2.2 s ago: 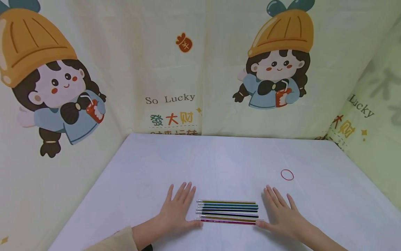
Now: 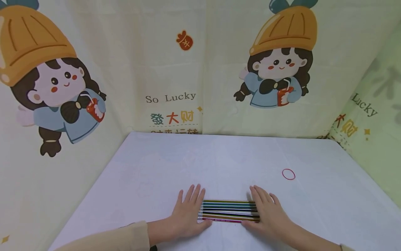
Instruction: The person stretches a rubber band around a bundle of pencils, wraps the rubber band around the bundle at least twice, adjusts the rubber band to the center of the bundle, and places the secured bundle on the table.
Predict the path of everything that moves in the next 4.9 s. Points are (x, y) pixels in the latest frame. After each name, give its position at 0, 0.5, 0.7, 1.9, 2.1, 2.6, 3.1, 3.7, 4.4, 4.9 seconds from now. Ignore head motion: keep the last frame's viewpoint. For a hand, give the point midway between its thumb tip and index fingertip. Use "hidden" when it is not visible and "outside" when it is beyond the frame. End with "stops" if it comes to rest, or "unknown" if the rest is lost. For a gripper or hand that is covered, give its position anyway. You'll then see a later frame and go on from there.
bundle of colored pencils: (229, 211) (229, 211) (230, 210) (230, 211) (231, 211) (230, 206) (231, 179) (229, 171) (225, 163) (225, 164)
left hand: (208, 208) (217, 212) (217, 213) (218, 212) (217, 212) (217, 208) (217, 178) (217, 166) (210, 161) (210, 162)
right hand: (246, 207) (242, 214) (242, 214) (244, 215) (244, 215) (244, 206) (247, 183) (244, 175) (252, 163) (248, 165)

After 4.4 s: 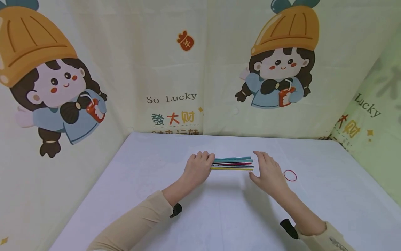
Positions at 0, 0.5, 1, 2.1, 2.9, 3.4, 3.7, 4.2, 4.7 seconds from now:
red rubber band: (290, 176) (290, 176) (290, 176) (290, 176) (272, 168) (261, 163) (253, 163) (250, 164) (249, 162)
right hand: (253, 164) (249, 167) (250, 168) (289, 173) (290, 179) (267, 167) (258, 167) (254, 170) (252, 173)

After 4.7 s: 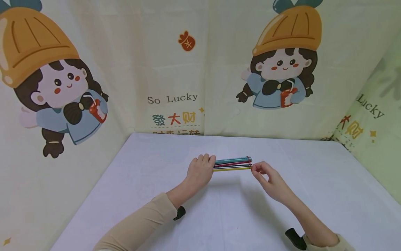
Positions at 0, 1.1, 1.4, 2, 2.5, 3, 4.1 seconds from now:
bundle of colored pencils: (225, 165) (228, 167) (228, 167) (224, 157) (225, 158) (227, 152) (230, 167)
red rubber band: (250, 163) (247, 166) (243, 168) (242, 164) (240, 167) (251, 162) (256, 168)
right hand: (253, 174) (246, 176) (241, 180) (242, 180) (239, 181) (268, 167) (256, 166)

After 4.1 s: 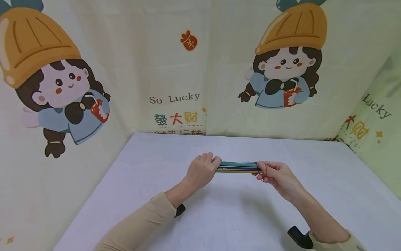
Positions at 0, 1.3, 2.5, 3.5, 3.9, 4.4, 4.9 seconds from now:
bundle of colored pencils: (232, 167) (231, 162) (235, 159) (234, 161) (233, 162) stops
red rubber band: (259, 169) (252, 165) (258, 164) (260, 166) (259, 162) (256, 164) (256, 164)
right hand: (258, 167) (253, 185) (267, 176) (269, 166) (272, 162) (267, 163) (267, 163)

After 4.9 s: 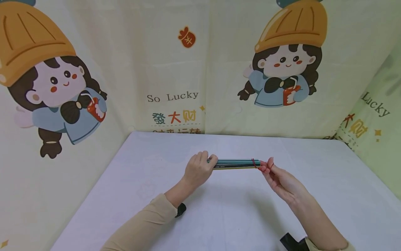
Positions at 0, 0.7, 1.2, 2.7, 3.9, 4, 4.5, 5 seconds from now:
bundle of colored pencils: (231, 164) (230, 167) (229, 172) (234, 176) (228, 174) stops
red rubber band: (256, 164) (256, 168) (253, 174) hidden (249, 174) (249, 174) (246, 177) (251, 174)
left hand: (211, 159) (210, 161) (209, 165) (216, 171) (211, 170) stops
right hand: (266, 162) (258, 166) (253, 172) (248, 180) (250, 178) (250, 179) (248, 182) (253, 177)

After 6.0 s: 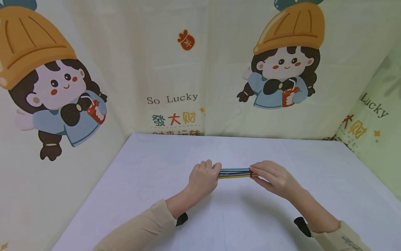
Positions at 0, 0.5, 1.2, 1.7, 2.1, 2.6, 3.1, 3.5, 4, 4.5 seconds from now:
red rubber band: (251, 172) (247, 172) (244, 174) (246, 174) (244, 174) (243, 176) (245, 173) (243, 174) (242, 176) (242, 172)
right hand: (252, 176) (248, 176) (244, 178) (244, 177) (245, 177) (242, 179) (242, 176) (243, 177) (243, 179) (244, 174)

